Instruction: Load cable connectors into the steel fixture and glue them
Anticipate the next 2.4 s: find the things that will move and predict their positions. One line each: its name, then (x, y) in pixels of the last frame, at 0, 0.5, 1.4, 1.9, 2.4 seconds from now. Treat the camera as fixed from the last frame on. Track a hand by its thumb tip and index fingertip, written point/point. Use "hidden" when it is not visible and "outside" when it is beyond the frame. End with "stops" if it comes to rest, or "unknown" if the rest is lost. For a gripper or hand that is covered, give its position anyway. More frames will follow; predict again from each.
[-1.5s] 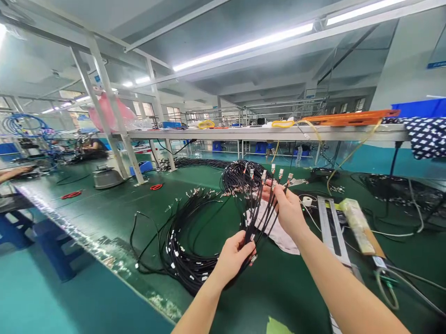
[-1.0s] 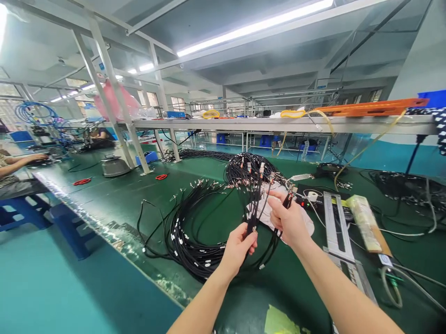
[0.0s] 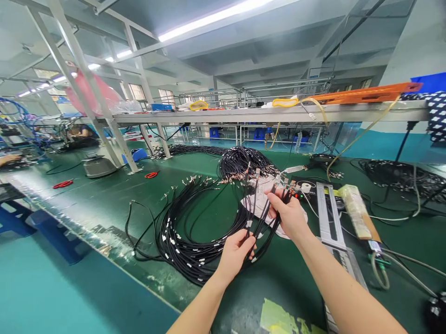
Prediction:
bundle of black cables with metal connectors: (263, 227) (268, 233) (267, 239) (269, 256) (285, 254)
left hand: (256, 237)/(254, 241) (259, 239)/(258, 246) (254, 231)/(258, 241) (244, 197)/(243, 201) (301, 231)/(299, 240)
right hand: (268, 193)/(265, 192) (278, 193)/(273, 190) (278, 197)/(275, 198) (290, 204)/(284, 205) (298, 217)/(286, 216)

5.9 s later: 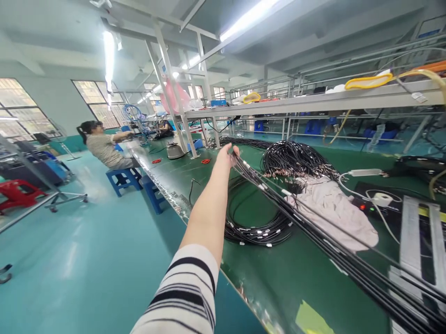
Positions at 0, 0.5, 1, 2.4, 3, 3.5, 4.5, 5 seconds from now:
bundle of black cables with metal connectors: (307, 225) (296, 235) (277, 254) (348, 202) (309, 184) (309, 182) stops

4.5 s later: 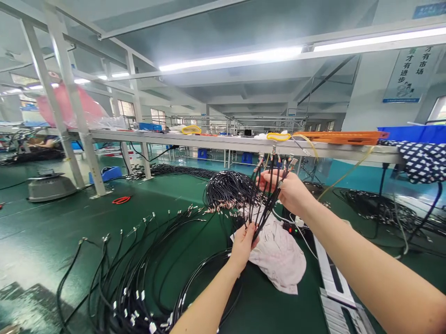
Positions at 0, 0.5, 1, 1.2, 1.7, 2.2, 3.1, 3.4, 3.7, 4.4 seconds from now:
bundle of black cables with metal connectors: (256, 223) (254, 222) (255, 220) (255, 221) (263, 231) (291, 266) (255, 268) (257, 268) stops
left hand: (255, 222)/(256, 231) (246, 220)/(249, 229) (245, 218)/(246, 229) (244, 218)/(247, 229) (256, 226)/(261, 230) (284, 270)/(275, 268) (322, 307)/(323, 314) (313, 294)/(313, 301) (312, 290)/(312, 301) (316, 293)/(315, 303)
right hand: (262, 175)/(263, 174) (266, 186)/(267, 182) (270, 187)/(274, 186) (273, 186)/(272, 178) (264, 211)/(264, 209) (360, 286)/(347, 271) (366, 319)/(351, 311) (373, 327)/(353, 311) (374, 326)/(356, 312) (371, 330)/(343, 309)

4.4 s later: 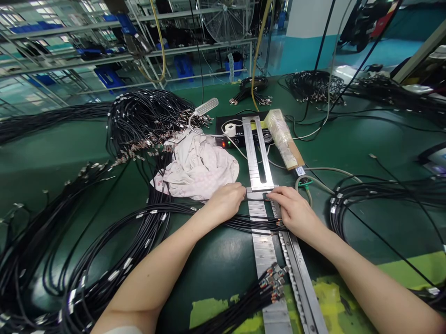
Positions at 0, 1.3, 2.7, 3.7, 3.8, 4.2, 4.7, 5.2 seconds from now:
left hand: (242, 195)/(241, 202) (239, 200)/(238, 207) (247, 199)/(243, 208) (246, 211)/(247, 212) (249, 209)/(248, 212) (249, 205)/(245, 210) (249, 209)/(251, 212) (246, 210)/(250, 214)
right hand: (282, 203)/(264, 197) (286, 200)/(270, 198) (283, 204)/(268, 204) (285, 209)/(264, 205) (284, 208)/(264, 205) (287, 199)/(270, 195) (286, 203)/(269, 201) (281, 212)/(266, 210)

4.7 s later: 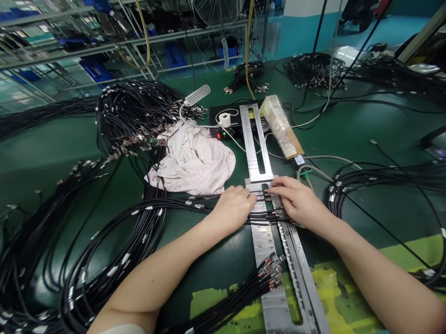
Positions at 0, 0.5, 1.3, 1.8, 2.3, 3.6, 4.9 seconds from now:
left hand: (246, 201)/(248, 204) (243, 202)/(247, 205) (236, 202)/(236, 207) (236, 203)/(235, 210) (237, 205)/(237, 211) (241, 208)/(239, 213) (235, 213)/(252, 211)
right hand: (284, 194)/(266, 192) (279, 203)/(264, 201) (292, 196)/(276, 192) (293, 203)/(273, 198) (289, 204)/(267, 202) (287, 203)/(275, 194) (285, 211)/(267, 213)

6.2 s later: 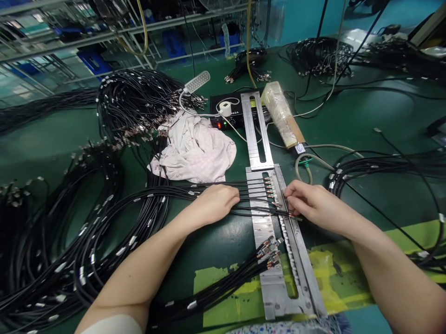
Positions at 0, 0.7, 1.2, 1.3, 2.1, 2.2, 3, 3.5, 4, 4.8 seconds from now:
left hand: (238, 197)/(232, 207) (232, 202)/(229, 208) (237, 203)/(239, 203) (235, 202)/(250, 197) (252, 205)/(249, 208) (243, 203)/(241, 210) (238, 202)/(233, 212) (242, 198)/(235, 212) (243, 202)/(245, 201) (251, 226)/(251, 221)
right hand: (289, 197)/(288, 201) (288, 199)/(283, 204) (286, 204)/(266, 200) (284, 204)/(266, 200) (287, 189)/(274, 190) (290, 191)/(277, 191) (291, 197)/(277, 196) (292, 202)/(269, 205) (287, 202)/(277, 207) (283, 208)/(266, 208)

